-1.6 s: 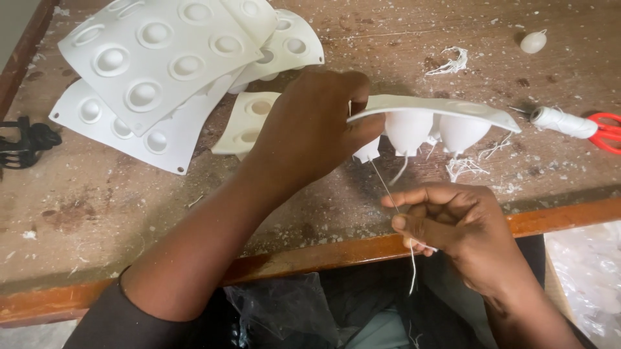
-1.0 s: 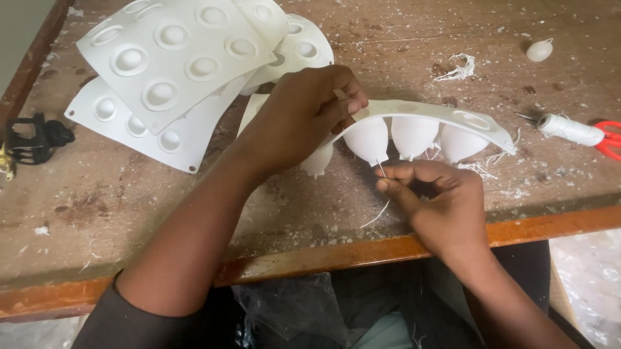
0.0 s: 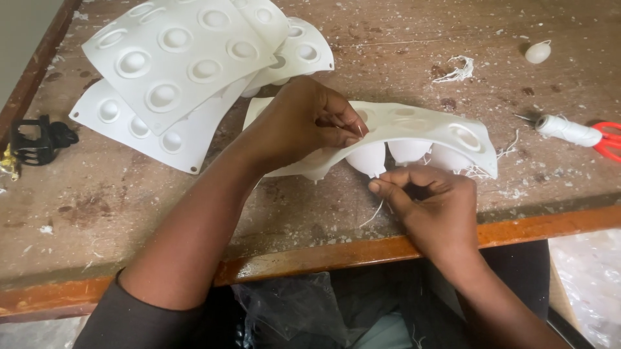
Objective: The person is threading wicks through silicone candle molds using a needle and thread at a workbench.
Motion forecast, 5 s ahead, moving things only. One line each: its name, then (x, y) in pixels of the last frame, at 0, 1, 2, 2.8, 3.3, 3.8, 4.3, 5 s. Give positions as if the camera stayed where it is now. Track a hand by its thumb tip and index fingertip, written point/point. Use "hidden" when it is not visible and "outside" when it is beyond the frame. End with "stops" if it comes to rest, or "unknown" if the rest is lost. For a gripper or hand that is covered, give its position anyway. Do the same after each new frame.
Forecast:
long metal needle: (360, 129) (359, 126) (372, 109) (377, 167) hidden hidden hidden hidden
short white wick: (374, 213) (376, 202) (378, 185) hidden hidden hidden hidden hidden
short white wick: hidden hidden hidden hidden (468, 154) (444, 155) (436, 155) (423, 170)
left hand: (356, 140)/(361, 132) (355, 121)/(361, 119) (337, 69)/(338, 75) (391, 113)/(399, 114) (417, 156)/(416, 152) (424, 167)/(419, 169) (425, 168)/(425, 165) (413, 174)/(405, 170)
right hand: (378, 184)/(379, 179) (377, 188)/(383, 187) (384, 200)/(392, 191) (503, 154)/(503, 139) (494, 141)/(488, 142) (464, 142)/(458, 143) (453, 143)/(448, 144) (430, 166)/(428, 163)

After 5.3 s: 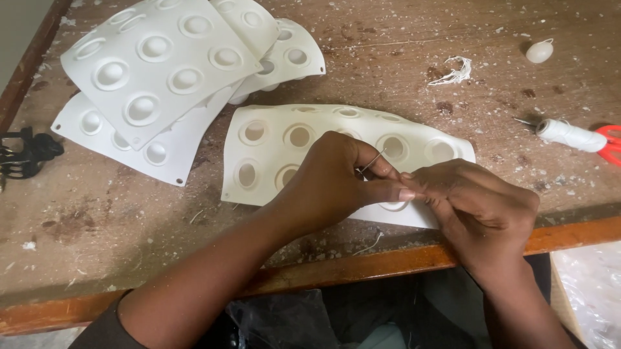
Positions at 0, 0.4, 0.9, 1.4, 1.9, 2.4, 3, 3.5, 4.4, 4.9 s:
long metal needle: (372, 162) (381, 163) (398, 149) (400, 143) (400, 167) (388, 165) (387, 172) (386, 173) (392, 170) (395, 169)
short white wick: (421, 183) (428, 177) (426, 174) (425, 170) (424, 167) (436, 160) hidden hidden hidden (411, 115)
left hand: (406, 197)/(398, 189) (407, 202)/(392, 194) (384, 157)/(397, 141) (391, 128)/(404, 128) (405, 160)/(408, 158) (400, 154)/(402, 159) (405, 156)/(397, 163) (405, 157)/(396, 161) (404, 159)/(398, 158) (403, 142)/(402, 131)
right hand: (417, 185)/(413, 184) (413, 174)/(413, 171) (430, 154)/(431, 148) (419, 169)/(421, 158) (429, 164)/(428, 156) (423, 161)/(422, 152) (417, 135)/(416, 125) (417, 136)/(417, 126) (419, 138)/(415, 127) (417, 139)/(412, 136)

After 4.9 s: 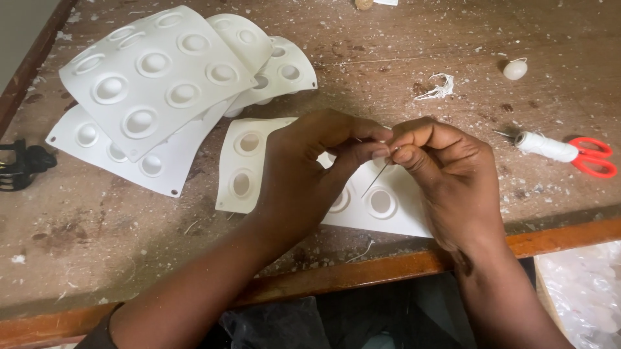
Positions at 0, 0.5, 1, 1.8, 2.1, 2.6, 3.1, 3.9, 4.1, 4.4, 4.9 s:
white silicone candle mold: (339, 174) (339, 174) (339, 174) (339, 174) (339, 174) (339, 174) (346, 173) (397, 123) (393, 122) (393, 124) (392, 133)
long metal needle: (376, 179) (372, 179) (372, 178) (375, 177) (386, 194) (370, 196) (354, 213) (383, 190) (383, 190) (381, 192) (371, 187)
short white wick: (388, 129) (382, 137) (376, 144) (373, 139) (377, 141) (355, 129) (352, 272) (412, 268) (413, 267) hidden hidden
left hand: (380, 154)/(380, 144) (378, 161)/(370, 144) (372, 142)/(364, 133) (372, 140)/(375, 139) (379, 151)/(380, 151) (365, 140)/(375, 146) (277, 224)/(291, 189) (352, 127)/(352, 129) (350, 126)/(356, 135) (351, 130)/(355, 137) (361, 155)/(350, 152)
right hand: (396, 151)/(391, 148) (381, 155)/(375, 150) (378, 155)/(376, 152) (382, 154)/(379, 151) (395, 121)/(391, 118) (384, 141)/(379, 145) (372, 237)/(365, 233) (404, 231)/(398, 216) (403, 230)/(395, 212) (402, 229)/(395, 212) (380, 207)/(375, 195)

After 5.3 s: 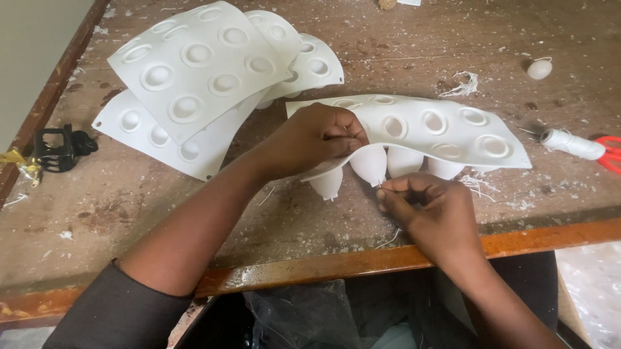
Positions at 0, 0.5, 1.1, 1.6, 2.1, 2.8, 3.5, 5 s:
white silicone candle mold: (406, 134) (405, 141) (403, 145) (397, 144) stops
long metal needle: (382, 172) (376, 164) (368, 155) (372, 146) (373, 161) (374, 181) (376, 154) (385, 183)
short white wick: hidden (374, 213) (390, 205) (403, 199) stops
short white wick: (391, 239) (391, 239) (391, 239) (391, 239) (384, 224) (412, 197) (391, 139) hidden
left hand: (358, 142)/(360, 145) (372, 157)/(367, 157) (356, 149)/(363, 134) (351, 106)/(354, 113) (383, 158)/(386, 163) (392, 207)/(385, 207) (383, 155)/(383, 173) (398, 170)/(403, 161)
right hand: (384, 196)/(381, 193) (388, 199)/(390, 193) (374, 218)/(377, 202) (414, 225)/(405, 209) (401, 226)/(395, 212) (408, 216)/(410, 193) (402, 151)/(400, 142) (420, 150)/(419, 142)

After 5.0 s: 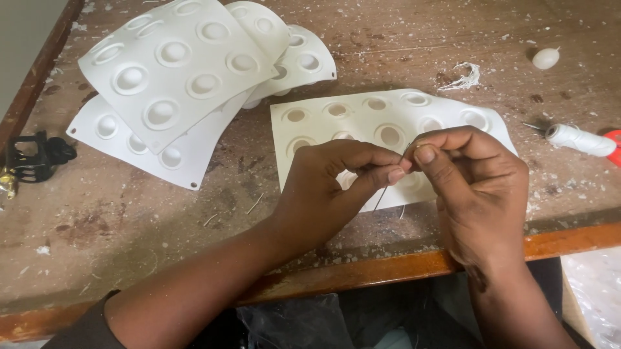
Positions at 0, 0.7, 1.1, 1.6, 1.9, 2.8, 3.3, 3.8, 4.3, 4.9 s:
long metal needle: (384, 191) (385, 193) (385, 192) (385, 193) (391, 194) (385, 196) (387, 196) (388, 202) (385, 205) (384, 200)
short white wick: hidden hidden hidden hidden hidden hidden (418, 167) (399, 173) (406, 172) (403, 175)
left hand: (398, 176)/(404, 165) (397, 179)/(398, 169) (397, 177)/(398, 169) (399, 182)/(399, 172) (400, 183)/(399, 169) (389, 177)/(383, 159) (392, 172)/(390, 163) (391, 178)/(383, 171) (395, 176)/(392, 162) (387, 168)/(386, 172)
right hand: (423, 152)/(422, 144) (415, 155)/(410, 149) (417, 156)/(412, 149) (417, 160)/(413, 154) (413, 164)/(407, 162) (395, 174)/(390, 167) (397, 174)/(392, 168) (394, 182)/(389, 175) stops

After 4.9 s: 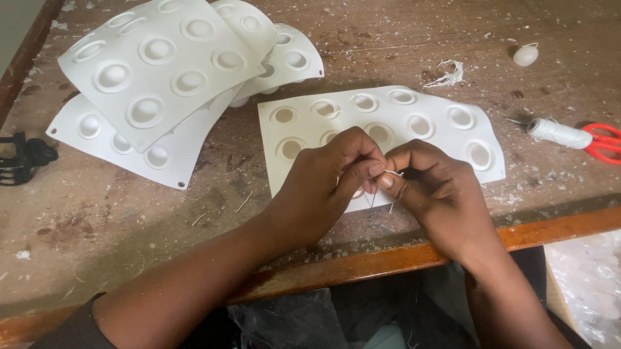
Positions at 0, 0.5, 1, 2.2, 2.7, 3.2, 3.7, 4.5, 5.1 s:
white silicone candle mold: (381, 143) (381, 143) (381, 143) (394, 141) (396, 142) (394, 140) (406, 140) (395, 136) (391, 139)
long metal needle: (374, 197) (377, 198) (397, 238) (388, 200) (374, 203) (371, 203) (361, 198) (350, 161) hidden
short white wick: (392, 173) (390, 167) (381, 178) (395, 267) (384, 271) (390, 254) (382, 242) (370, 225) (351, 222)
left hand: (376, 166)/(375, 169) (371, 164)/(371, 167) (364, 158)/(362, 154) (339, 147)/(345, 129) (340, 148)/(346, 132) (340, 154)/(348, 125) (338, 152)/(357, 147) (342, 163)/(346, 152) (337, 185)/(338, 176)
right hand: (384, 179)/(378, 172) (399, 148)/(397, 140) (379, 186)/(380, 184) (390, 235)/(379, 225) (372, 241)/(362, 229) (373, 228)/(364, 218) (367, 218)/(365, 210) (367, 204)/(367, 199) (347, 210)/(348, 210)

